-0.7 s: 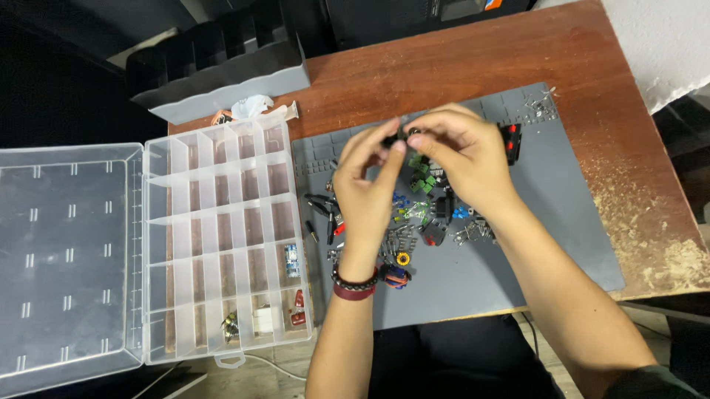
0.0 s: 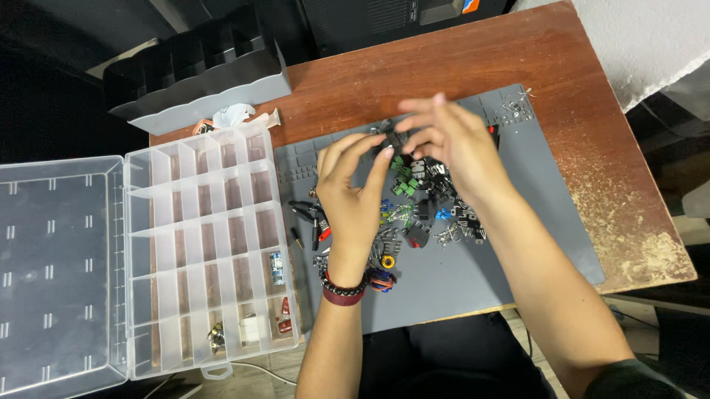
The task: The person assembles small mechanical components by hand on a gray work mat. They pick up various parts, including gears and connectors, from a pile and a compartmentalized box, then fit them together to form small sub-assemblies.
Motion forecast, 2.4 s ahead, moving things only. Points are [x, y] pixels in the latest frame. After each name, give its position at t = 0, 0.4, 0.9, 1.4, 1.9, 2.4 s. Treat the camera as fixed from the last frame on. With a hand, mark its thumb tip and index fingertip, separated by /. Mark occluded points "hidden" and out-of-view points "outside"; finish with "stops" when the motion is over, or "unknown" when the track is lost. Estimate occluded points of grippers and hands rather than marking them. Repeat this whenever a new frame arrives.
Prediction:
small black cylindrical component: [387, 140] [340, 180] outside [159, 386] [151, 394] outside
left hand: [388, 149]/[382, 136] [356, 182]/[341, 168] outside/[99, 394] [167, 373]/[170, 356] [186, 353]/[189, 348] [270, 294]/[258, 268]
right hand: [436, 97]/[401, 106] [425, 108]/[415, 112] [427, 113]/[426, 120] [442, 96]/[432, 105] [427, 106]/[420, 116] [390, 135]/[386, 142]

